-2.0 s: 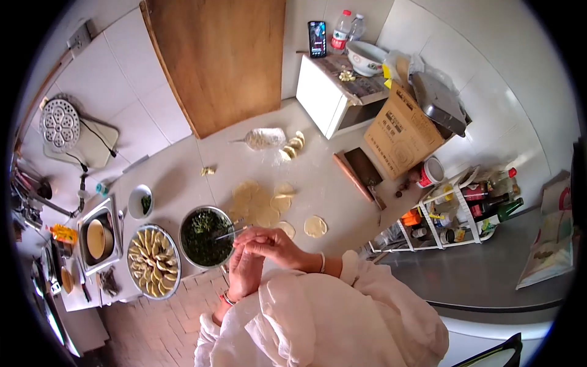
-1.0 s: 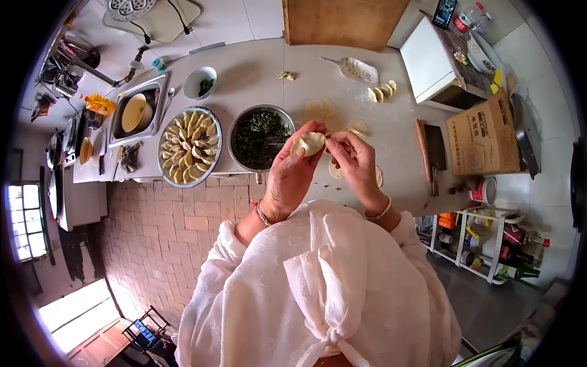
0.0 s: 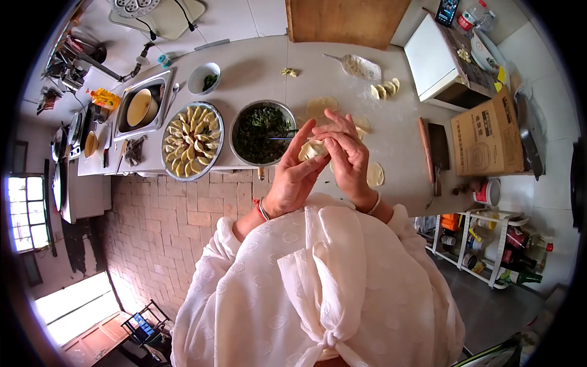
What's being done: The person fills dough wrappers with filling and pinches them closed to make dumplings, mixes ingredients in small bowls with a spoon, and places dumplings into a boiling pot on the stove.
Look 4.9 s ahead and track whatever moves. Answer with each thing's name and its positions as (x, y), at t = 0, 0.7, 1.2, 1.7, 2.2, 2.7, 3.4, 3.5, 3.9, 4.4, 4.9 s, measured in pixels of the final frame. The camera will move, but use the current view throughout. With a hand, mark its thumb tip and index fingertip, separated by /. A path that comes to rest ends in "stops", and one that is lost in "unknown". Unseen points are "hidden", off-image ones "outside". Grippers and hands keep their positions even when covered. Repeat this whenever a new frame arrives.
pleated dumpling: (313, 150) (315, 152) (310, 153) (309, 152) (312, 150) (316, 154) (348, 174) (360, 171) (397, 115) (396, 104) (397, 105)
left hand: (320, 156)/(314, 122) (325, 157)/(319, 123) (321, 158)/(315, 128) (314, 155)/(309, 131) (313, 155)/(300, 125) (318, 161)/(310, 132) (358, 173)/(352, 154) (366, 171)/(361, 154) (334, 190)/(336, 184) (306, 198)/(309, 193) (260, 186)/(271, 182)
right hand: (328, 138)/(318, 139) (326, 140)/(317, 143) (317, 144)/(309, 141) (311, 139)/(304, 137) (306, 141)/(300, 134) (310, 149)/(304, 144) (359, 166)/(361, 163) (370, 162)/(371, 159) (401, 108)/(402, 109) (394, 100)/(399, 95) (313, 198)/(324, 178)

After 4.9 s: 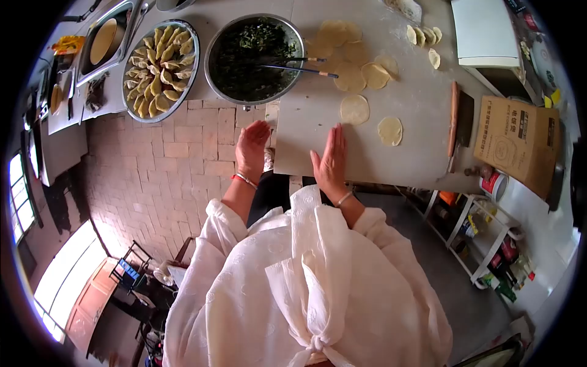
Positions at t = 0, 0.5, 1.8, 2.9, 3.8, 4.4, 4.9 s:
round dumpling wrapper: (390, 131) (390, 131) (390, 131) (390, 131) (389, 130) (328, 145) (240, 138)
left hand: (244, 128)/(259, 123) (257, 139)/(269, 137) (262, 143)/(274, 139) (206, 56)/(234, 52) (342, 146)/(347, 144) (292, 134)/(329, 140) (222, 134)/(236, 121)
right hand: (314, 151)/(333, 128) (308, 104)/(307, 90) (307, 126)/(306, 115) (248, 78)/(249, 61) (401, 128)/(405, 131) (344, 143)/(344, 133) (306, 98)/(310, 89)

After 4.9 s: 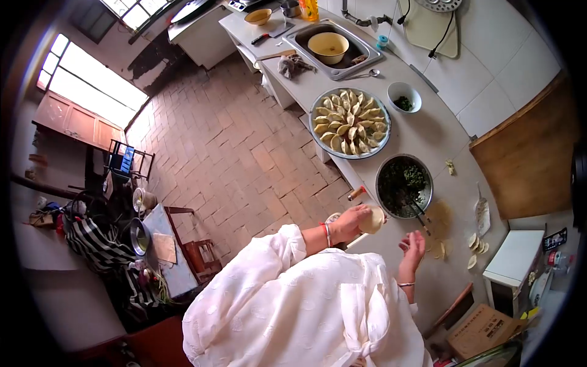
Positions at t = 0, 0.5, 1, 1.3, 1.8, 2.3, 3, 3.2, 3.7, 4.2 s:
round dumpling wrapper: (371, 219) (360, 210) (363, 195) (368, 189) (371, 189) (374, 191) (374, 183) (387, 178) (398, 181) (373, 182)
pair of chopsticks: (417, 214) (416, 204) (419, 203) (415, 189) (411, 207) (413, 213) (417, 216) (427, 213) (406, 217) (418, 222)
left hand: (371, 209)/(380, 210) (358, 202)/(366, 203) (362, 186)/(369, 189) (368, 181)/(375, 184) (371, 179)/(377, 184) (374, 180)/(380, 185) (373, 175)/(380, 176) (383, 165)/(393, 170) (392, 166)/(406, 174) (368, 166)/(382, 175)
right hand: (411, 233)/(414, 230) (429, 212)/(430, 214) (438, 210)/(438, 209) (418, 186)/(416, 185) (413, 200)/(410, 199) (416, 205)/(412, 201) (424, 206)/(420, 201) (435, 210)/(431, 204) (408, 217)/(410, 211) (421, 212)/(417, 208)

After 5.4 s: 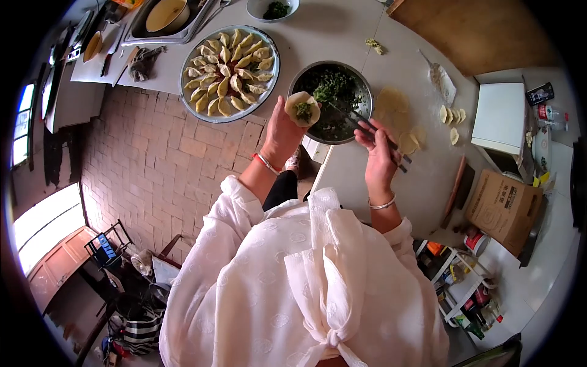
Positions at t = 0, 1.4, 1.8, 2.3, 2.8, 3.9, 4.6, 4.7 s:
round dumpling wrapper: (303, 109) (311, 105) (313, 108) (309, 111) (315, 118) (309, 124) stops
pair of chopsticks: (369, 134) (377, 138) (376, 137) (388, 131) (380, 139) (368, 138) (366, 129) (365, 129)
left hand: (280, 96)/(307, 94) (290, 94)/(315, 88) (294, 97)/(317, 92) (289, 97)/(314, 93) (290, 101)/(322, 98) (282, 108)/(317, 103) stops
right hand: (380, 132)/(372, 121) (394, 137)/(382, 127) (385, 135)/(376, 128) (396, 127)/(388, 121) (390, 130)/(379, 126) (383, 135)/(373, 129) (370, 123)/(367, 124) (370, 123)/(369, 129)

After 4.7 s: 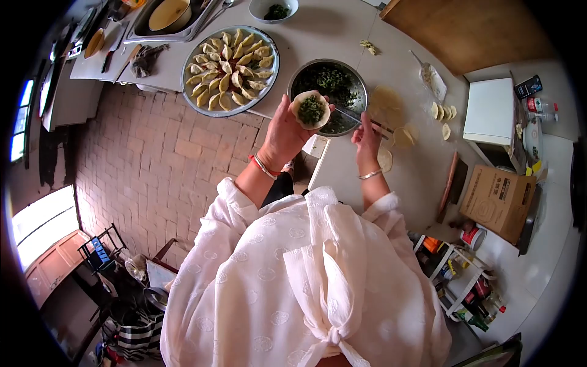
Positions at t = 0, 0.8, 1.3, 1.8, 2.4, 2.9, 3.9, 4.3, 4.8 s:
round dumpling wrapper: (310, 109) (337, 136) (343, 152) (337, 152) (346, 147) (342, 151) (353, 146) (358, 144) (361, 147)
left hand: (285, 93)/(318, 92) (333, 142)/(347, 122) (340, 154)/(356, 139) (343, 152)/(353, 145) (339, 143)/(353, 136) (340, 148)/(354, 140) (348, 137)/(363, 134) (347, 137)/(358, 134) (354, 138)/(362, 135)
right hand: (365, 116)/(365, 121) (346, 155)/(350, 149) (352, 162)/(354, 159) (350, 148)/(355, 147) (364, 155)/(360, 147) (358, 151)/(355, 145) (361, 152)/(363, 150) (372, 152)/(374, 140) (374, 147)/(375, 146)

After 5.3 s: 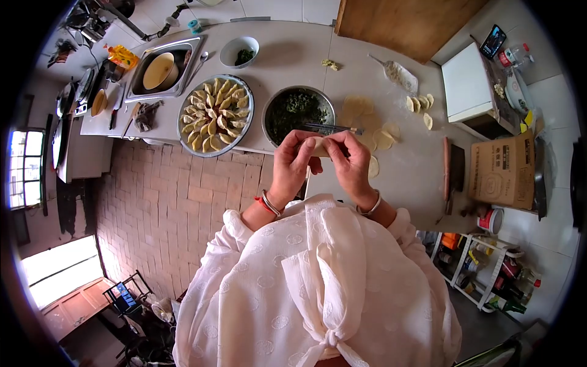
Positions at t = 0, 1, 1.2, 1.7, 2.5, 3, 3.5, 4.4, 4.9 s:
round dumpling wrapper: (318, 147) hidden hidden hidden hidden (346, 157) (349, 165) stops
left hand: (307, 138)/(319, 140) (346, 162)/(357, 150) (360, 168)/(370, 157) (368, 179)/(380, 169) (348, 168)/(356, 156) (325, 153)/(351, 132) (358, 172)/(340, 127) (358, 176)/(349, 133) (354, 173)/(349, 130)
right hand: (327, 140)/(327, 139) (359, 163)/(361, 161) (364, 170)/(369, 165) (373, 178)/(367, 170) (355, 167)/(345, 161) (370, 163)/(365, 152) (369, 162)/(369, 161) (363, 159)/(354, 157) (374, 161)/(365, 145)

